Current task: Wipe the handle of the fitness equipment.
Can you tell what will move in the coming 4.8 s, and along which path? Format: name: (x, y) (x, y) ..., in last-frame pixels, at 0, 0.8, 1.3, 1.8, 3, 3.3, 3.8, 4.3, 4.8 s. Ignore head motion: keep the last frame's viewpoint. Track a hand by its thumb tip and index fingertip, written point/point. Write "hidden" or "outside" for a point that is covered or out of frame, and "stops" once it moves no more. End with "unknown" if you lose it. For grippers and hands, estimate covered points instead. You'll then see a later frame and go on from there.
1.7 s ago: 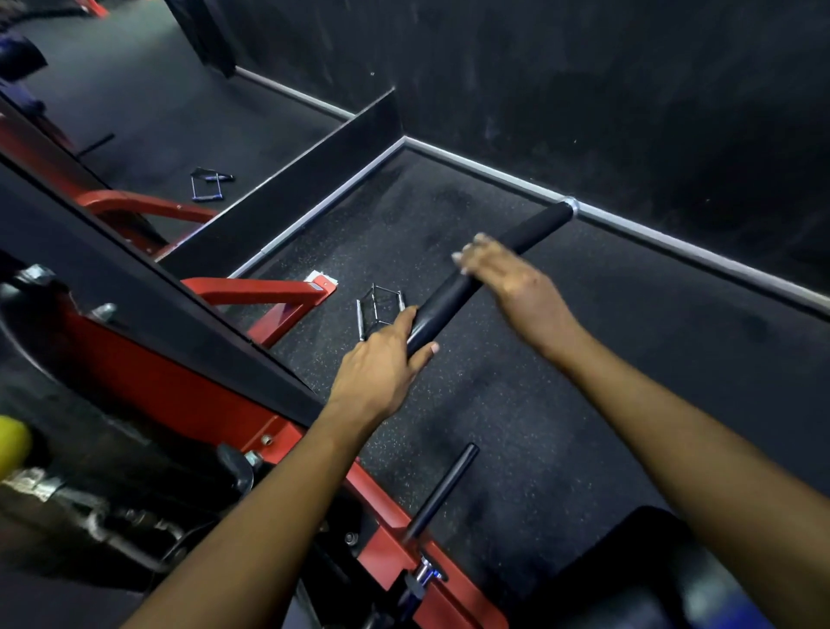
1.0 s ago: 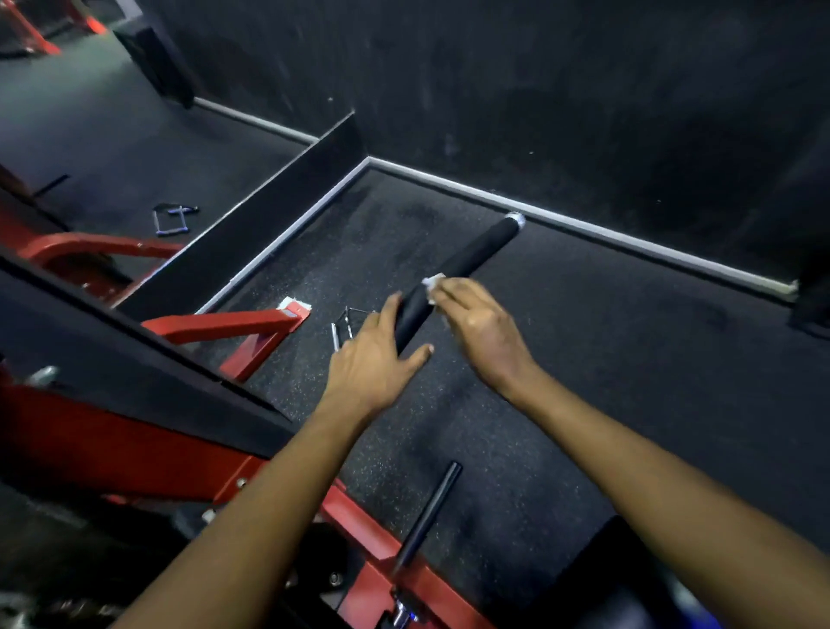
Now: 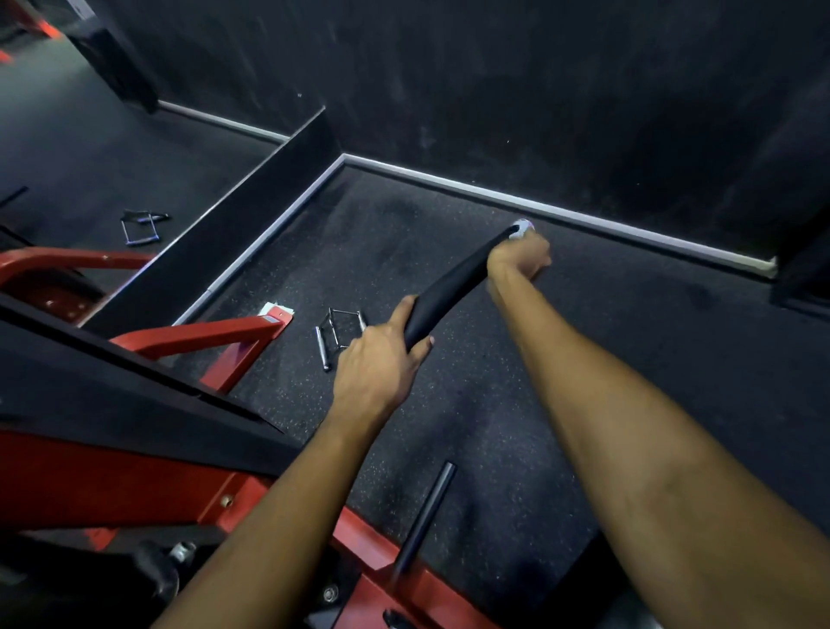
white wet wipe: (520, 231) (486, 270) (509, 217) (450, 266) (392, 329) (430, 288) (373, 373) (331, 397) (372, 362)
left hand: (433, 330)/(416, 288) (424, 321)/(404, 276) (430, 323)/(409, 280) (432, 330)/(412, 286) (363, 402)/(353, 329) (368, 413)/(363, 344) (349, 462)/(337, 384) (302, 501)/(285, 432) (305, 506)/(288, 438)
right hand: (524, 231)/(515, 239) (501, 269)/(481, 256) (511, 246)/(495, 228) (485, 293)/(452, 268) (434, 362)/(374, 339) (456, 330)/(424, 286) (412, 382)/(374, 368) (390, 393)/(351, 373) (401, 386)/(372, 350)

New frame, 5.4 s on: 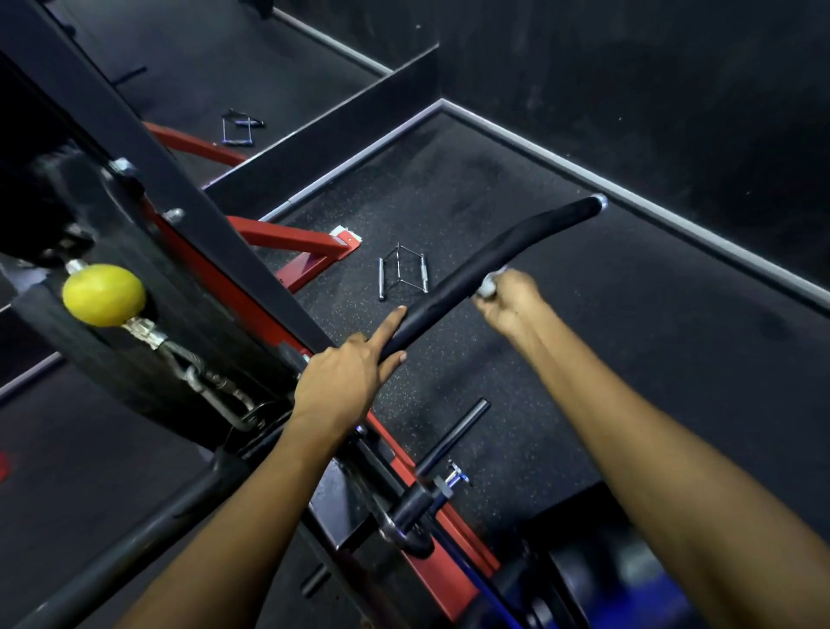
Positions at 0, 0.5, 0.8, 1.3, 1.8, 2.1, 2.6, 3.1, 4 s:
white wet wipe: (489, 285) (440, 320) (434, 328) (428, 334) (485, 283) (548, 219) (591, 203) (560, 218) (675, 247)
left hand: (409, 348)/(402, 293) (405, 339)/(396, 282) (403, 341)/(395, 284) (405, 338)/(396, 281) (500, 250)/(482, 218) (497, 250)/(497, 208) (504, 251)/(504, 209) (504, 245)/(505, 202) (534, 264)/(504, 209)
right hand: (492, 285)/(490, 271) (457, 302)/(447, 288) (437, 326)/(429, 310) (452, 322)/(441, 307) (485, 280)/(483, 270) (548, 234)/(553, 214) (596, 199)/(593, 187) (561, 228)/(570, 204) (688, 255)/(673, 258)

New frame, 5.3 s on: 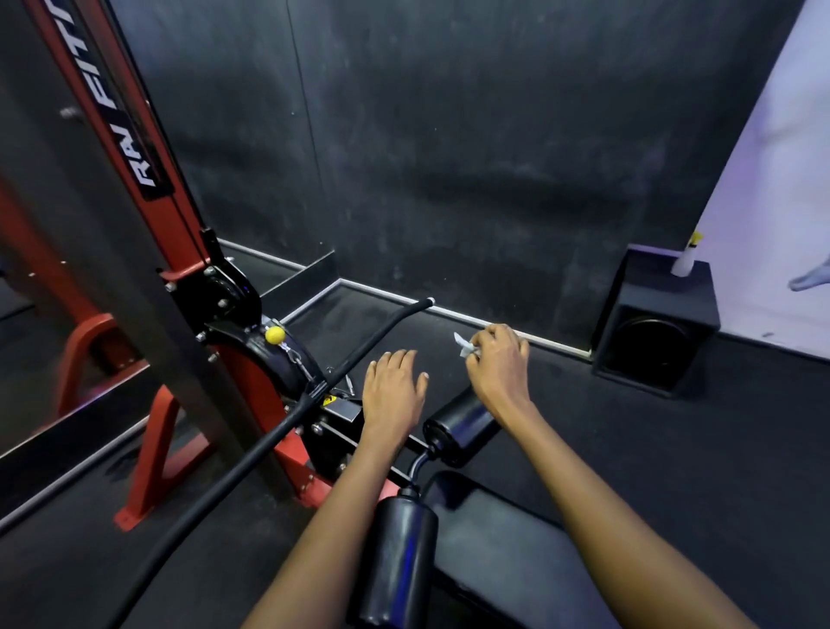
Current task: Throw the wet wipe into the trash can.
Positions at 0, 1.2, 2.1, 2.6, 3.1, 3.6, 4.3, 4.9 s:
white wet wipe: (464, 345) outside hidden hidden hidden hidden hidden hidden
left hand: (425, 370)/(413, 345) outside/(622, 605) unknown
right hand: (477, 354)/(475, 346) outside unknown

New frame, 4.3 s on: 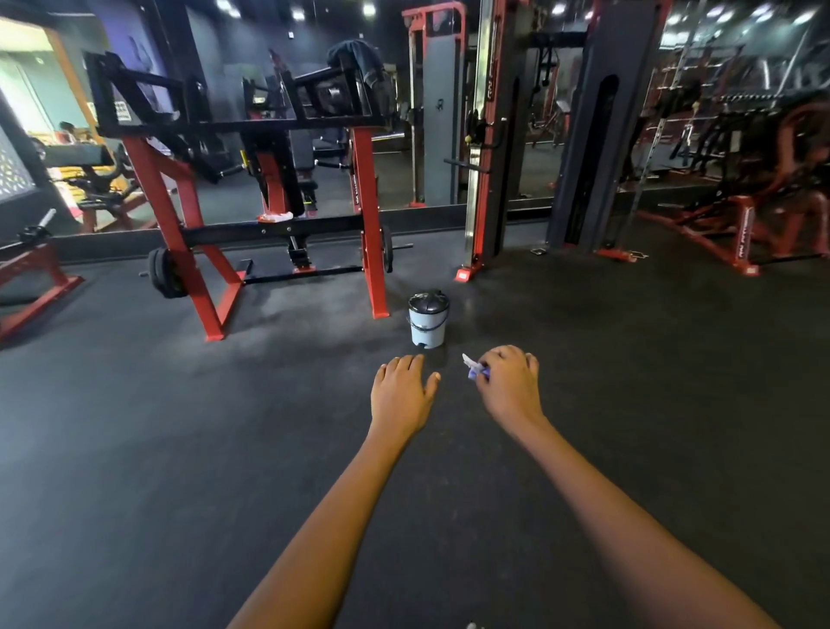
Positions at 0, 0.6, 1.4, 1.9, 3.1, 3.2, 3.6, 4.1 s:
white wet wipe: (475, 367) (443, 247) (418, 206) (420, 202) (427, 252) (427, 259) (429, 287) hidden
left hand: (434, 373)/(420, 357) (424, 239)/(416, 236) (407, 201)/(402, 200) (405, 199)/(401, 199) (409, 250)/(408, 251) (409, 257)/(407, 257) (414, 278)/(413, 280) (415, 287)/(414, 289)
right hand: (478, 370)/(477, 370) (446, 245)/(446, 246) (420, 206)/(421, 206) (421, 201)/(422, 202) (429, 252)/(430, 253) (428, 259)/(429, 259) (429, 285)/(431, 287) (429, 290)/(430, 292)

